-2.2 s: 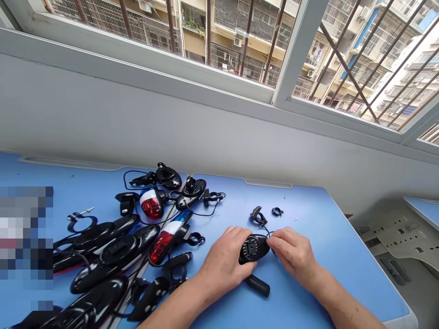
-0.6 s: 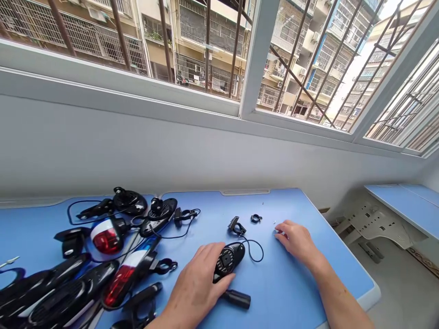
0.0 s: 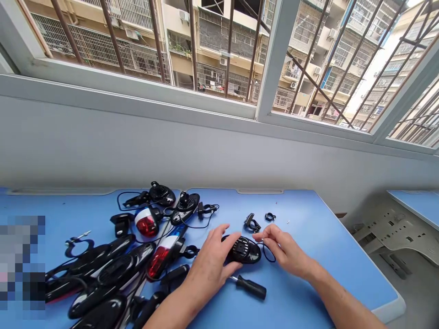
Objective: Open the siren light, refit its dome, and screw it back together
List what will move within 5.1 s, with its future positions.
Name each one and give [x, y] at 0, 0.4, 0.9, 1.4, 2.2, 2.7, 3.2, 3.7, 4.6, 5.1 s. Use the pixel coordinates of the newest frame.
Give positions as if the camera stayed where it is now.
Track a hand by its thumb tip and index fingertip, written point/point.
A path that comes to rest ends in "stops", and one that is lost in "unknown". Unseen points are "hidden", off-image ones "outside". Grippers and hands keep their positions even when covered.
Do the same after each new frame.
black-handled screwdriver: [247, 285] [247, 285] [247, 285] [247, 285] [247, 285] [247, 285] [247, 285] [288, 281] [276, 224] [272, 224]
left hand: [232, 261]/[241, 239] [234, 257]/[245, 242] [241, 255]/[246, 235] [241, 264]/[251, 248] [242, 266]/[250, 248] [242, 266]/[250, 248] [237, 259]/[243, 241] [236, 258]/[240, 241] [242, 265]/[250, 241] [241, 264]/[249, 251]
right hand: [266, 237]/[265, 244] [264, 263]/[263, 274] [274, 240]/[272, 249] [267, 238]/[260, 244] [270, 243]/[256, 242] [270, 247]/[257, 246] [253, 302]/[255, 291] [298, 276]/[291, 272] [284, 221]/[281, 209] [280, 225]/[277, 211]

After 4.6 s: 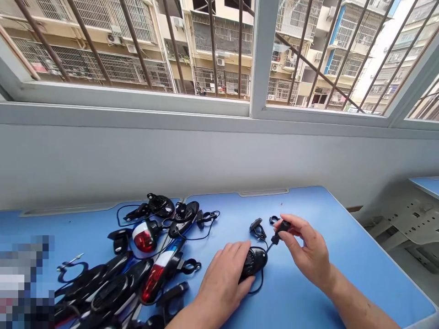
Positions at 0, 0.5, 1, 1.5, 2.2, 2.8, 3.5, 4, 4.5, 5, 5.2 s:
black-handled screwdriver: [276, 237] [273, 238] [271, 239] [270, 241] [267, 242] [264, 241] [267, 243] [266, 243] [268, 244] stops
left hand: [246, 278]/[253, 250] [244, 277]/[253, 261] stops
right hand: [286, 232]/[282, 217] [282, 236]/[277, 220] [281, 239]/[276, 223] [280, 240]/[275, 225] [274, 244]/[265, 228] [276, 244]/[263, 230] [283, 243]/[265, 232] [279, 242]/[262, 228] [277, 245]/[262, 230] [272, 247]/[264, 232] [282, 248]/[263, 234]

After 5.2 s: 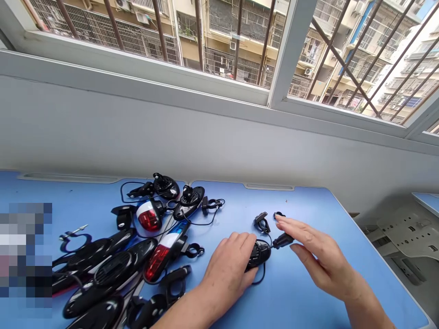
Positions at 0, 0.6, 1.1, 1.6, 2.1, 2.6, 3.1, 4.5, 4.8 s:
black siren light with red dome and wired switch: [254, 254] [255, 254] [254, 254] [254, 253] [255, 254] [254, 253] [254, 254] [244, 251] [242, 257]
black-handled screwdriver: [281, 241] [279, 239] [280, 235] [281, 235] [282, 240] [282, 241] [281, 237] [275, 240] [271, 239]
left hand: [247, 267]/[255, 254] [248, 266]/[255, 256] [250, 267]/[255, 252] [250, 266]/[255, 250] [250, 266]/[256, 252] [249, 266]/[255, 253] [250, 266]/[256, 253] [247, 259]/[247, 234] [227, 271]/[242, 250]
right hand: [295, 245]/[280, 228] [295, 241]/[280, 225] [289, 234]/[280, 221] [287, 234]/[284, 220] [286, 242]/[284, 232] [295, 244]/[285, 231] [295, 239]/[281, 220] [285, 233]/[282, 229] [281, 235]/[277, 228]

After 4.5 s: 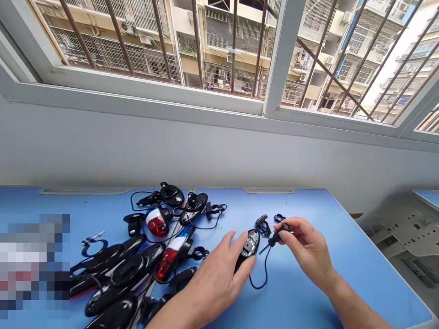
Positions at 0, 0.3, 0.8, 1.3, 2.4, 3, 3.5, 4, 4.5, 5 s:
black siren light with red dome and wired switch: [247, 251] [245, 257] [251, 264] [245, 263] [250, 270] stops
black-handled screwdriver: [274, 239] [270, 238] [273, 240] [286, 245] [278, 246] [272, 249] [270, 251] [273, 253] [278, 251] [274, 255]
left hand: [249, 258]/[249, 235] [231, 270]/[245, 251] [248, 278]/[254, 256] [248, 276]/[243, 266] [252, 282]/[257, 267] stops
right hand: [283, 232]/[280, 228] [279, 234]/[275, 227] [282, 235]/[279, 229] [300, 248]/[298, 237] [287, 242]/[284, 234] [288, 254]/[275, 236] [283, 250]/[272, 239] [283, 252]/[276, 242] [290, 251]/[281, 241] [280, 259]/[272, 245]

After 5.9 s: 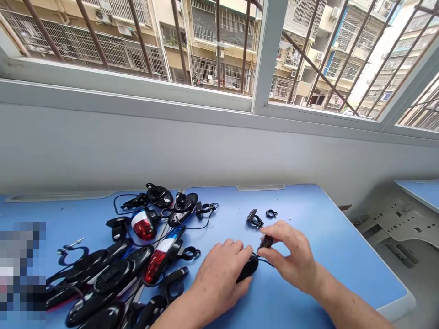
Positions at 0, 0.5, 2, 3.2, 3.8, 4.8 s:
black siren light with red dome and wired switch: [244, 267] [244, 266] [244, 268] [245, 266] [235, 252] [239, 253]
black-handled screwdriver: [264, 245] [265, 253] [263, 253] [270, 242] [305, 259] [284, 255]
left hand: [243, 276]/[250, 263] [246, 277]/[251, 263] [246, 278]/[251, 263] [245, 276]/[250, 264] [247, 249]/[247, 240] [248, 270]/[252, 242]
right hand: [265, 247]/[262, 236] [274, 254]/[266, 246] [269, 255]/[262, 251] [267, 243]/[266, 242] [318, 261]/[314, 246] [298, 260]/[295, 253]

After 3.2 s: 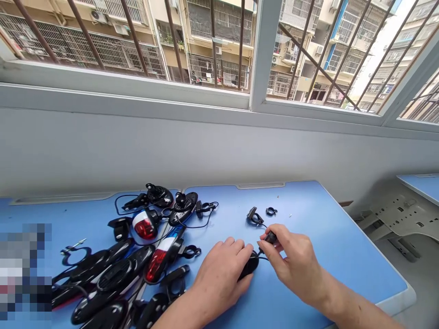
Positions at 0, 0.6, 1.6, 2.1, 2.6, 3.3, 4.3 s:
black siren light with red dome and wired switch: [245, 264] [234, 251] [239, 251] [238, 255] [237, 259] [239, 262] [240, 263]
black-handled screwdriver: [268, 240] [303, 257] [283, 253] [297, 250] [267, 239] [265, 250] [254, 260]
left hand: [245, 274]/[250, 262] [246, 247]/[247, 239] [248, 268]/[251, 240] [244, 268]/[251, 249] [236, 272]/[249, 248] [240, 273]/[249, 253] [243, 271]/[247, 258]
right hand: [265, 242]/[264, 240] [316, 259]/[312, 244] [297, 258]/[294, 250] [318, 242]/[310, 240] [274, 238]/[267, 232] [269, 251]/[263, 245] [264, 259]/[245, 256]

